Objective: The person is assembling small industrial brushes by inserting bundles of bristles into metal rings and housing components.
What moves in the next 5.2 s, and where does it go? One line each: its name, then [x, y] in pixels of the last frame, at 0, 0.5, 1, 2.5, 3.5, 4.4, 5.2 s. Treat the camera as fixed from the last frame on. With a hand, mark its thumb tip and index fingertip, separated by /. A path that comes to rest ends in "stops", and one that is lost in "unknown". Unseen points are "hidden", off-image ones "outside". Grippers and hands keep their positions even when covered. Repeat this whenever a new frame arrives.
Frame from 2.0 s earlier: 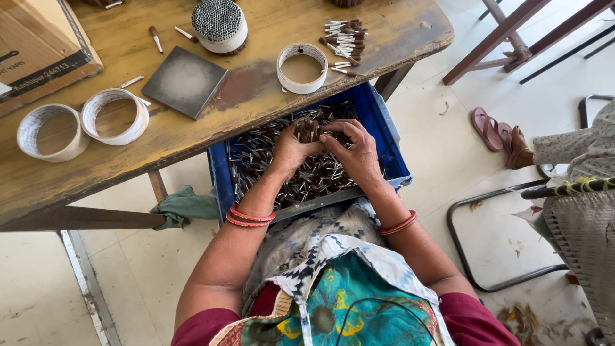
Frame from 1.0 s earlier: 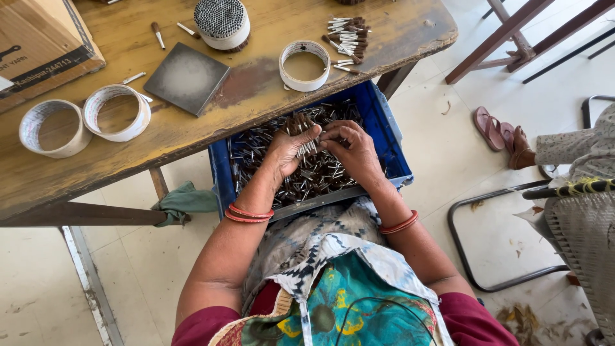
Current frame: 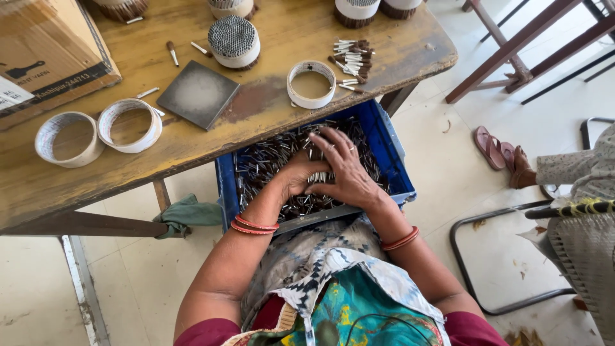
bundle of small brown brushes with metal ferrules: [316, 165] [315, 163] [316, 146] [314, 153] [331, 152] [333, 153] [317, 146]
left hand: [334, 167]/[336, 148] [330, 164]/[332, 152] [325, 141]/[326, 136] [325, 152]/[327, 141] [339, 164]/[341, 125] [344, 167]/[341, 116] [330, 157]/[324, 146]
right hand: [314, 175]/[316, 132] [315, 179]/[307, 143] [334, 150]/[332, 142] [310, 172]/[310, 140] [334, 143]/[333, 139] [338, 141]/[335, 138] [330, 153]/[328, 142]

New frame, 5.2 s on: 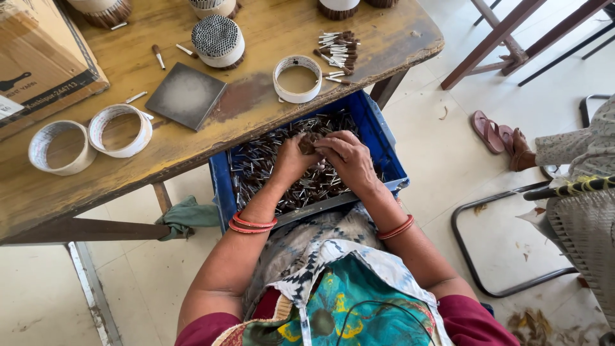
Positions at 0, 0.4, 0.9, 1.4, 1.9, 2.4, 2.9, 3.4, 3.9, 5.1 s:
left hand: [324, 154]/[317, 144] [315, 138]/[317, 134] [321, 152]/[321, 142] [317, 146]/[313, 138] [311, 135]/[311, 130] [320, 150]/[317, 138] [319, 151]/[321, 138] [322, 160]/[326, 141] [308, 134]/[313, 129] [325, 158]/[324, 144]
right hand: [322, 150]/[319, 140] [325, 144]/[322, 133] [310, 165]/[308, 134] [319, 153]/[314, 142] [328, 141]/[324, 135] [320, 149]/[319, 139] [303, 169]/[306, 129] [304, 173]/[299, 130] [311, 167]/[300, 156] [309, 174]/[300, 131]

